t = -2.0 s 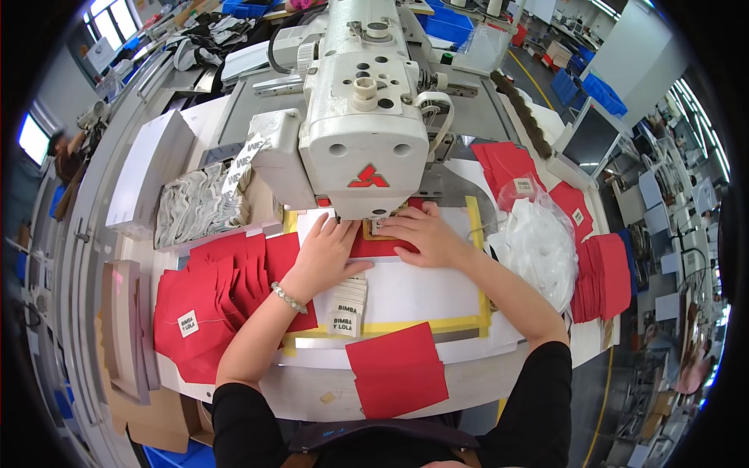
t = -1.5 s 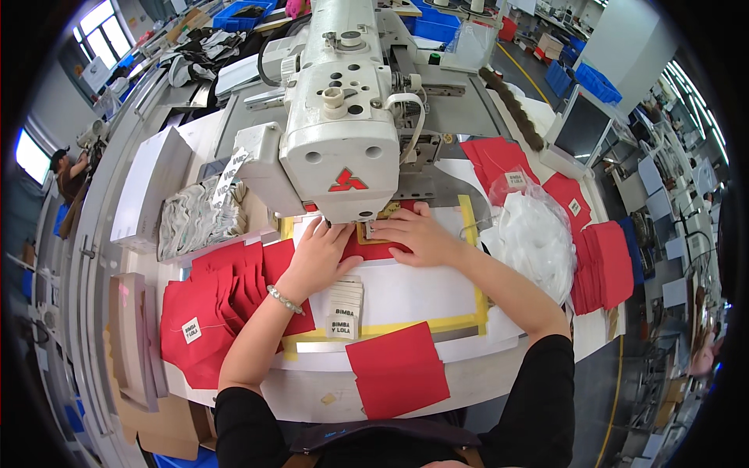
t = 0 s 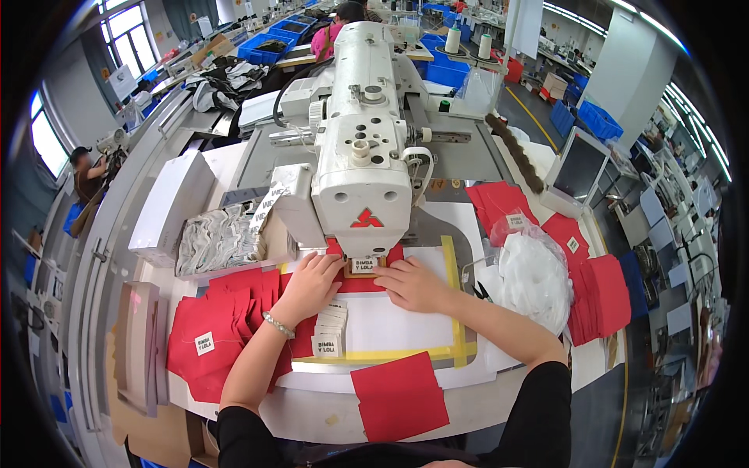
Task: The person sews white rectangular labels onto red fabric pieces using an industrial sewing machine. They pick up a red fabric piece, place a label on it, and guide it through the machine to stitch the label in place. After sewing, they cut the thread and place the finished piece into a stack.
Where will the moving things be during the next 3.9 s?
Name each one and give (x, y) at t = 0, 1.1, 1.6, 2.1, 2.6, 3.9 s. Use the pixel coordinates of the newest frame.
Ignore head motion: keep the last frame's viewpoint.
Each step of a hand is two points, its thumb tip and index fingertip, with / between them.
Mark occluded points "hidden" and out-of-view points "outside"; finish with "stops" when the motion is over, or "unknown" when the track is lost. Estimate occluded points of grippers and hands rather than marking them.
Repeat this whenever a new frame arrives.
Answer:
red fabric piece with white label: (364, 274) (367, 277) (368, 278) (371, 266) (371, 267) (383, 270)
left hand: (338, 284)/(343, 264) (355, 283)/(369, 272) (355, 282)/(371, 272) (347, 268)/(365, 260) (339, 276)/(352, 260) (357, 292)/(356, 290)
right hand: (389, 293)/(379, 282) (389, 292)/(382, 282) (389, 293)/(382, 283) (397, 276)/(392, 272) (402, 283)/(396, 270) (418, 286)/(418, 283)

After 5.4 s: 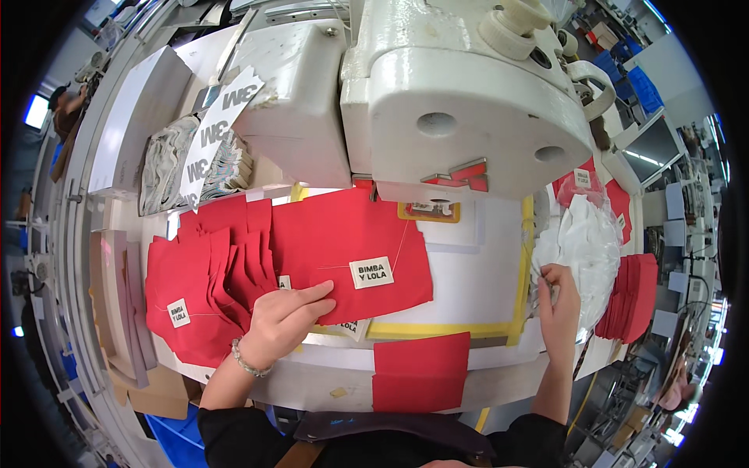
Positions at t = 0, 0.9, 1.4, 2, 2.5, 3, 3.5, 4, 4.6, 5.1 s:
red fabric piece with white label: (351, 257) (326, 274) (299, 308) (305, 310) (300, 305) (248, 298) (185, 303) stops
black thread snips: (552, 292) (536, 273) (526, 262) (533, 279) (535, 293) (529, 299) (523, 306) hidden hidden hidden
left hand: (315, 314)/(326, 300) (309, 346)/(317, 339) (272, 375)/(274, 368) (269, 370)/(278, 357) (257, 357)/(267, 341) (220, 345)/(218, 335) (130, 318)/(128, 295) (417, 275)/(438, 263) (434, 258)/(433, 248) (409, 253)/(419, 244)
right hand: (542, 279)/(550, 279) (417, 238)/(402, 219) (525, 262)/(531, 238) (533, 278)/(540, 259) (535, 292)/(542, 273) (529, 299)/(536, 280) (519, 304)/(529, 285) (473, 314)/(480, 296) (450, 272)/(457, 258) (438, 242)/(435, 238)

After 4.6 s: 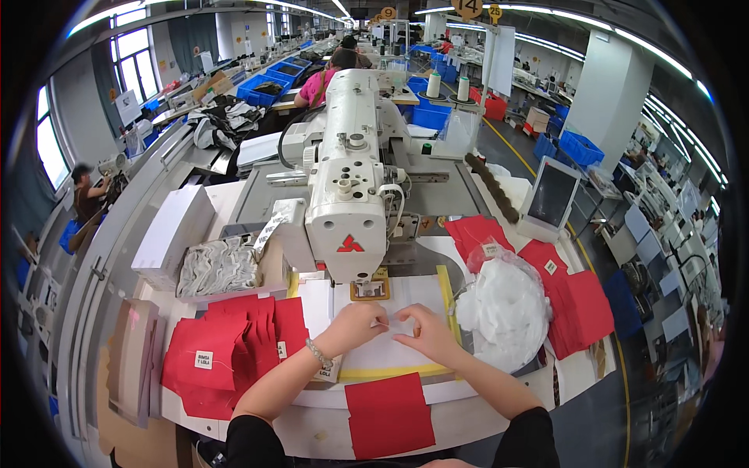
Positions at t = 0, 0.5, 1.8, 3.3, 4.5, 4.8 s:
left hand: (385, 329)/(383, 323) (368, 330)/(374, 325) (366, 344)/(374, 311) (370, 341)/(361, 298) (378, 344)/(365, 301) (374, 338)/(366, 294)
right hand: (396, 335)/(400, 325) (389, 322)/(386, 319) (386, 331)/(385, 307) (386, 337)/(379, 312) stops

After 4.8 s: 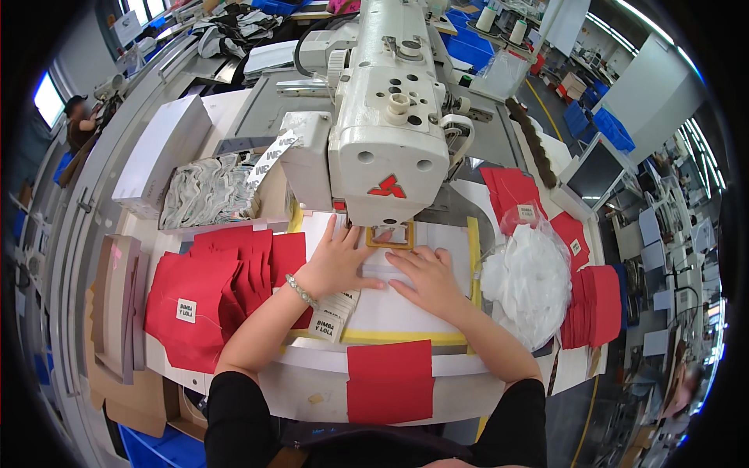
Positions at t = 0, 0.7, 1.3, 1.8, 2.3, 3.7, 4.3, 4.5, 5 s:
red fabric piece: (603, 304) (605, 295) (607, 296) (607, 293) (583, 269) (447, 261) (407, 245) (391, 242) (384, 243)
left hand: (383, 288)/(380, 235) (339, 323)/(347, 274) (353, 336)/(364, 284) (355, 342)/(368, 293) (376, 322)/(395, 295) (391, 290)/(406, 282) (355, 269)/(368, 256) (345, 262)/(354, 250) (344, 271)/(345, 250)
right hand: (394, 286)/(391, 259) (599, 322)/(598, 326) (598, 328)/(599, 326) (597, 318)/(599, 317) (576, 262)/(585, 260) (479, 305)/(470, 283) (442, 268)/(431, 248) (431, 262)/(420, 243) (421, 260)/(415, 243)

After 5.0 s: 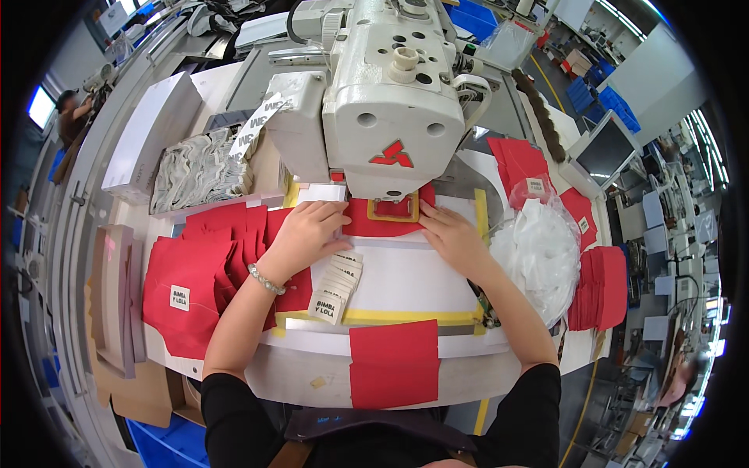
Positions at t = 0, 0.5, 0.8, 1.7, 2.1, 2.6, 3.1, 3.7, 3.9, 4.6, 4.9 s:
white rectangular label: (325, 310) (325, 310) (325, 310) (325, 310) (325, 310) (325, 310) (325, 310) (327, 305) (328, 303) (354, 285) (380, 287)
left hand: (344, 246)/(345, 223) (347, 249)/(343, 235) (347, 248)/(342, 240) (344, 251)/(347, 231) (341, 249)/(341, 230) (341, 250)/(341, 241) (334, 251)/(335, 244) (337, 326)/(341, 307) (328, 316)/(335, 303) (345, 294)/(355, 278) (374, 289)/(381, 264)
right hand: (426, 234)/(420, 215) (429, 238)/(423, 222) (429, 242)/(422, 223) (433, 259)/(434, 247) (434, 259)/(434, 247) (436, 259)/(435, 249) (439, 255)/(434, 246) (406, 297)/(401, 289) (398, 313)/(392, 304) (376, 304)/(373, 283) (392, 292)/(387, 285)

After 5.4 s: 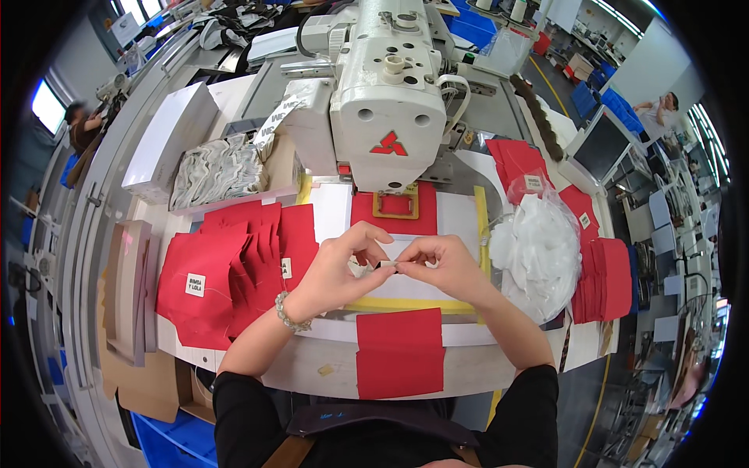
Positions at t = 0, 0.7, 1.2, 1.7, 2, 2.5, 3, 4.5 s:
white rectangular label: (389, 266) (387, 249) (397, 226) (394, 217) stops
left hand: (385, 268)/(387, 243) (381, 254)/(384, 242) (377, 235)/(384, 229) (374, 226)/(384, 218) (374, 227)/(383, 218) (375, 233)/(387, 218) (377, 239)/(385, 217) (371, 236)/(366, 201)
right hand: (400, 269)/(399, 268) (407, 257)/(404, 254) (408, 232)/(402, 224) (413, 227)/(405, 217) (412, 224)/(406, 214) (408, 226)/(409, 218) (418, 239)/(410, 219) (402, 237)/(388, 216)

